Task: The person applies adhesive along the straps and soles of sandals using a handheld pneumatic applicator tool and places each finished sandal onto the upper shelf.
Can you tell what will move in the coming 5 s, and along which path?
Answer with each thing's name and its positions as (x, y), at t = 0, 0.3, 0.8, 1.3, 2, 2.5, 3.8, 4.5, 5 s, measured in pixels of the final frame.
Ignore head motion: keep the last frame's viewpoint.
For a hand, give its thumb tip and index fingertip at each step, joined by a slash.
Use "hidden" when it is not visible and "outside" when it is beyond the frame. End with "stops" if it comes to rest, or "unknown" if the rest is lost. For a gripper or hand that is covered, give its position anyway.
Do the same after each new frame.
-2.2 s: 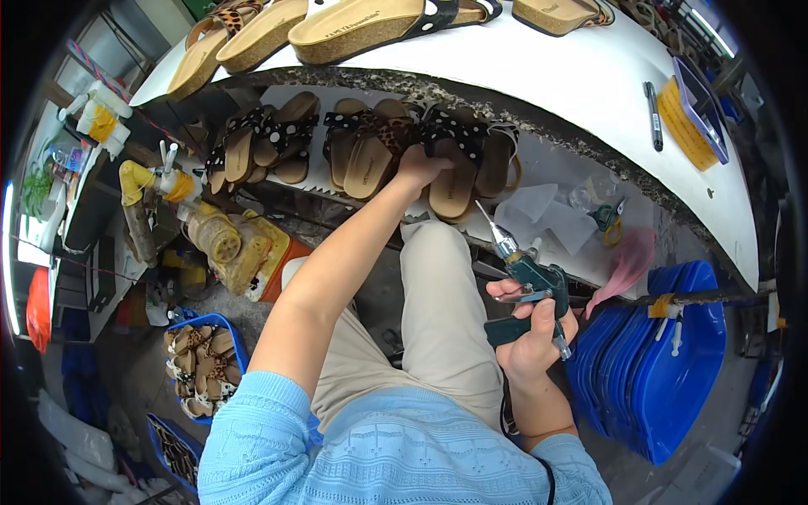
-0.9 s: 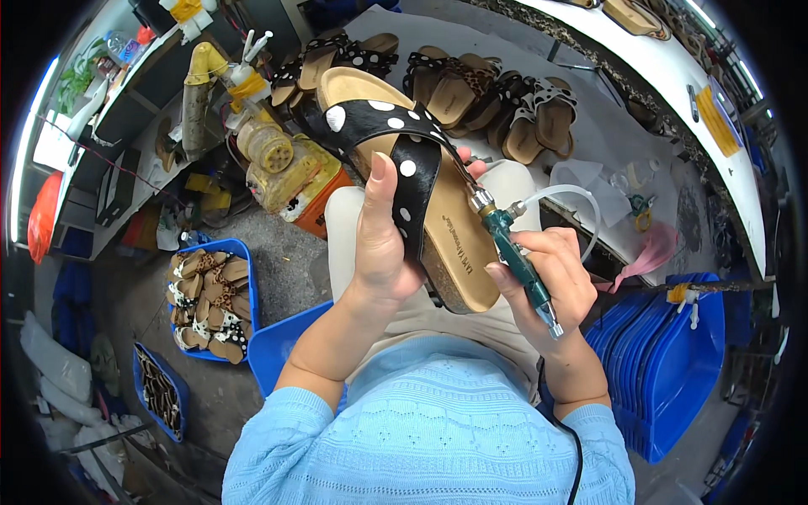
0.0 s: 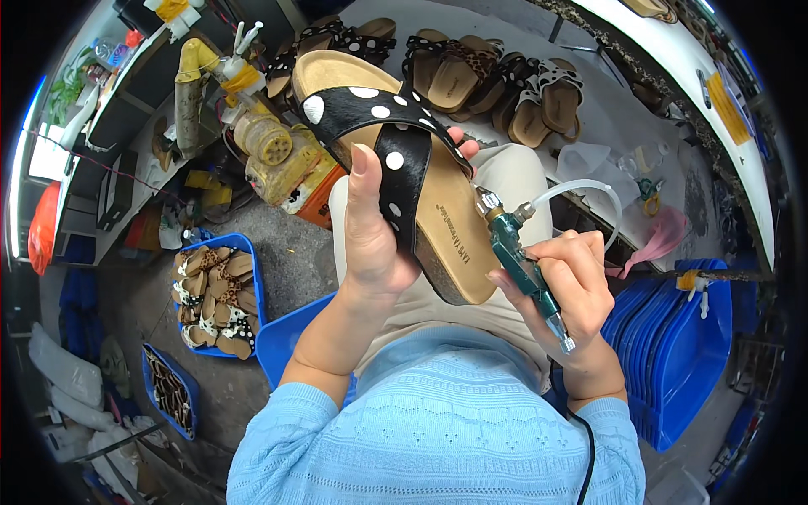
green pneumatic glue gun: (520, 259) (518, 258) (518, 268) (427, 308) (452, 320) (490, 312) (523, 223) (522, 238) (525, 231)
black polka-dot sandal: (398, 174) (392, 172) (383, 159) (394, 168) (398, 175) (404, 171) (422, 217) stops
left hand: (326, 144)/(437, 119) (312, 148)/(426, 118) (297, 167)/(408, 106) (284, 175)/(443, 113) (290, 177)/(442, 115) (305, 216)/(427, 115) (337, 158)/(449, 123) (332, 163)/(455, 131) (323, 162)/(449, 134)
right hand: (499, 277)/(529, 268) (498, 276)/(527, 268) (486, 306)/(527, 285) (438, 331)/(472, 306) (457, 350)/(493, 323) (464, 349)/(506, 318) (498, 237)/(532, 226) (497, 255)/(538, 251) (504, 248)/(527, 238)

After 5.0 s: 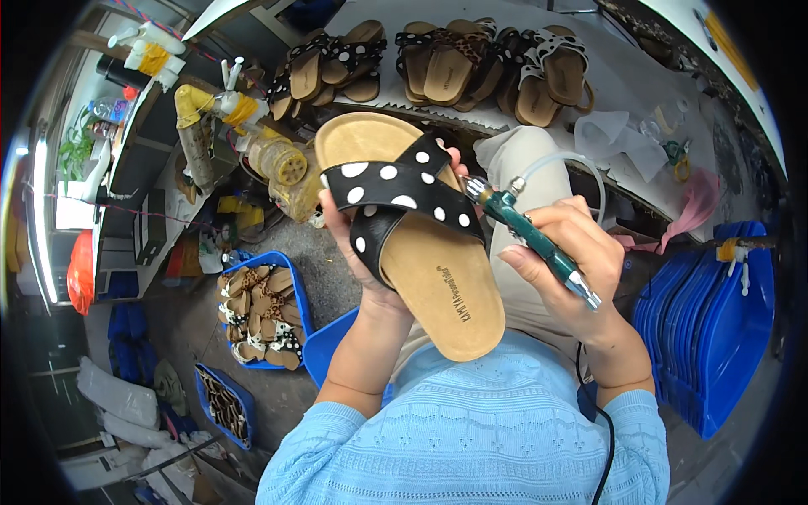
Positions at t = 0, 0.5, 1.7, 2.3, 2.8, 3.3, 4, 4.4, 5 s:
green pneumatic glue gun: (525, 232) (485, 286) (420, 295) (420, 276) (610, 201) (732, 229) (689, 204) (670, 198) (689, 199)
black polka-dot sandal: (414, 230) (417, 213) (408, 190) (413, 179) (354, 108) outside outside stops
leopard-print sandal: (453, 63) (453, 63) (453, 63) (453, 63) (453, 63) (453, 63) (464, 66) (492, 48) (585, 64)
left hand: (307, 194)/(431, 138) (331, 175)/(436, 136) (311, 181)/(440, 136) (323, 178)/(446, 137) (234, 83)/(346, 19) outside (464, 81)/(424, 72) (486, 60)/(479, 61) (503, 65)/(490, 46)
right hand: (504, 254)/(527, 240) (460, 329)/(498, 289) (437, 328)/(471, 292) (432, 312)/(464, 273) (603, 239)/(599, 219) (748, 281)/(707, 226) (709, 223)/(679, 213) (688, 214)/(656, 204) (710, 232)/(678, 204)

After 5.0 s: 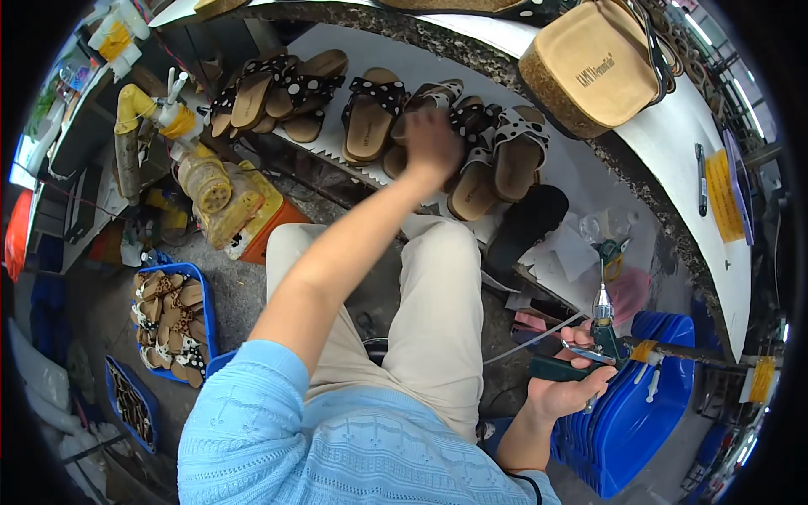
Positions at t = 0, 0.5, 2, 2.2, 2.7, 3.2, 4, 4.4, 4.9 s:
green pneumatic glue gun: (601, 343) (596, 329) (577, 317) (575, 314) (555, 325) (416, 382) (390, 380) (394, 390) (399, 400)
white sandal with black dots: (427, 111) (456, 122) (519, 224) stops
leopard-print sandal: hidden hidden (378, 126) (398, 127) (384, 153) (295, 243) (265, 290) (262, 291) (270, 291)
left hand: (454, 137)/(447, 114) (467, 147)/(463, 129) (383, 128)/(364, 122) (393, 164)/(366, 122) (379, 172)/(371, 146) (211, 245)/(328, 205) (173, 322)/(329, 244) (167, 320)/(316, 233) unknown
right hand: (613, 378)/(588, 346) (611, 357)/(585, 327) (590, 344)/(573, 310) (592, 337)/(571, 306) (570, 359)/(540, 332) (378, 411)/(422, 386) (369, 393)/(403, 393) (373, 406)/(409, 408) (365, 415)/(417, 419)

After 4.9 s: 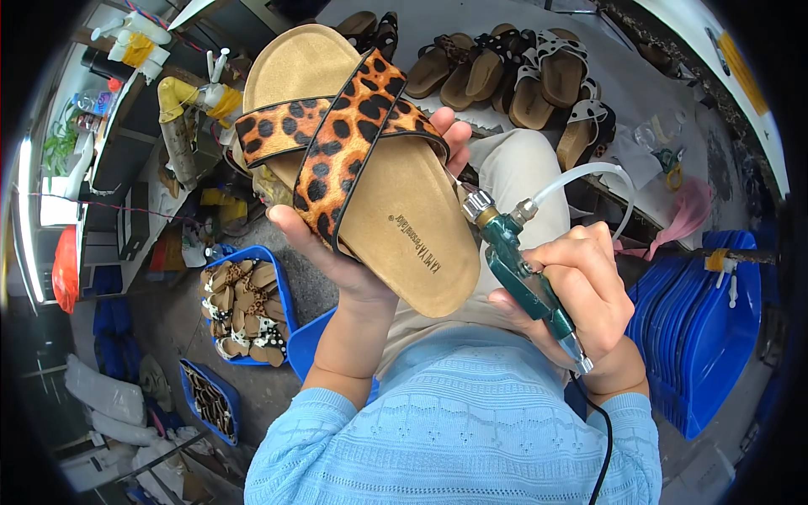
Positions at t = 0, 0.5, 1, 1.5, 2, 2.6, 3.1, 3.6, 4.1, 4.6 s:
green pneumatic glue gun: (518, 271) (536, 251) (497, 287) (424, 308) (444, 313) (461, 312) (580, 209) (535, 195) (536, 199) (544, 196)
leopard-print sandal: (369, 168) (379, 166) (405, 145) (396, 151) (395, 154) (395, 158) (384, 174) (403, 200) (409, 203) (415, 204)
right hand: (482, 302)/(540, 289) (507, 287)/(548, 268) (465, 323)/(517, 289) (459, 349)/(478, 308) (464, 352)/(492, 319) (474, 336)/(500, 312) (555, 235)/(574, 218) (511, 206)/(538, 192) (514, 208)/(539, 201) (523, 214)/(538, 205)

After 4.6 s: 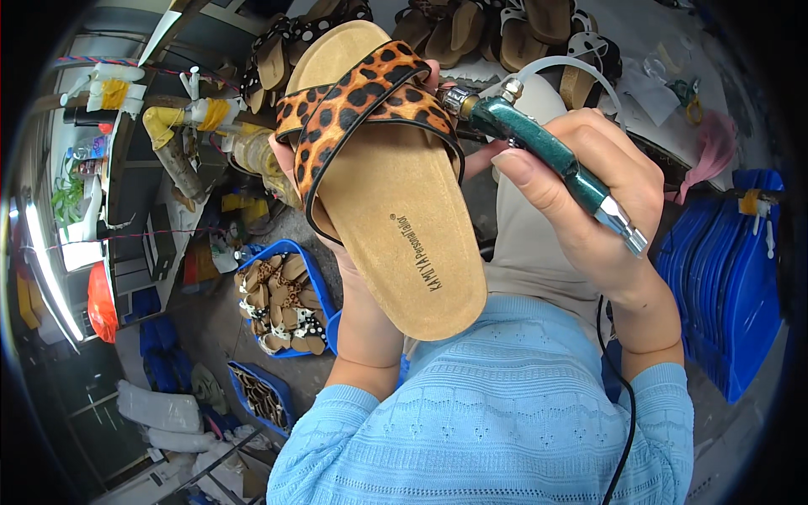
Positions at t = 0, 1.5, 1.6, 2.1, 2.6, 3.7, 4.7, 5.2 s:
green pneumatic glue gun: (530, 141) (442, 225) (434, 224) (441, 232) (433, 243) (531, 226) (565, 139) (486, 115)
leopard-print sandal: (383, 177) (414, 152) (408, 155) (411, 153) (406, 154) (410, 170) (381, 172) (387, 151)
left hand: (271, 153)/(387, 60) (301, 155)/(408, 95) (297, 156)/(403, 90) (305, 155)/(413, 101) (305, 167)/(411, 104) (398, 263)/(385, 97) (311, 185)/(368, 106) (308, 155)/(372, 92)
right hand: (508, 166)/(526, 152) (430, 260)/(461, 226) (422, 262)/(454, 230) (431, 267)/(465, 239) (455, 280)/(458, 237) (552, 275)/(542, 234) (659, 145)/(557, 122) (583, 76)/(507, 170)

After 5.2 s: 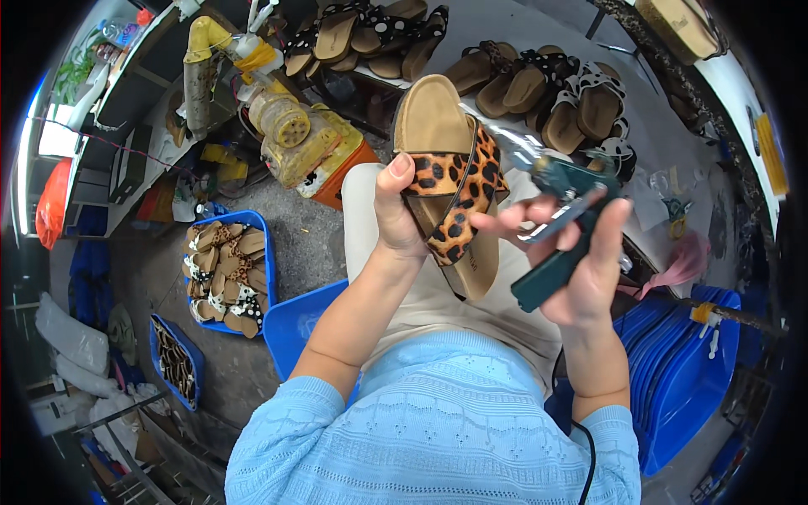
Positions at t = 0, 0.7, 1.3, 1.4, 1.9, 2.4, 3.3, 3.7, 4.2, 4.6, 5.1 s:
green pneumatic glue gun: (568, 202) (674, 237) (644, 213) (643, 209) (626, 197) (626, 188) (620, 184) (617, 189) (541, 226) (526, 237) (525, 252)
leopard-print sandal: (452, 183) outside outside outside outside outside outside outside hidden hidden hidden
black polka-dot sandal: (530, 82) (530, 82) (530, 82) (530, 82) (530, 82) (526, 74) (424, 19) stops
leopard-print sandal: (477, 68) (477, 68) (477, 68) (477, 68) (477, 68) (477, 68) (480, 72) (463, 79) (429, 107) (400, 146) (401, 156)
right hand: (641, 206)/(571, 249) (704, 283)/(648, 264) (678, 238)/(633, 246) (677, 230)/(634, 239) (658, 214)/(619, 215) (661, 204)/(619, 218) (658, 201)/(613, 213) (656, 209)/(610, 221) (502, 265)/(547, 241) (498, 256)/(535, 249) (504, 271)/(538, 269)

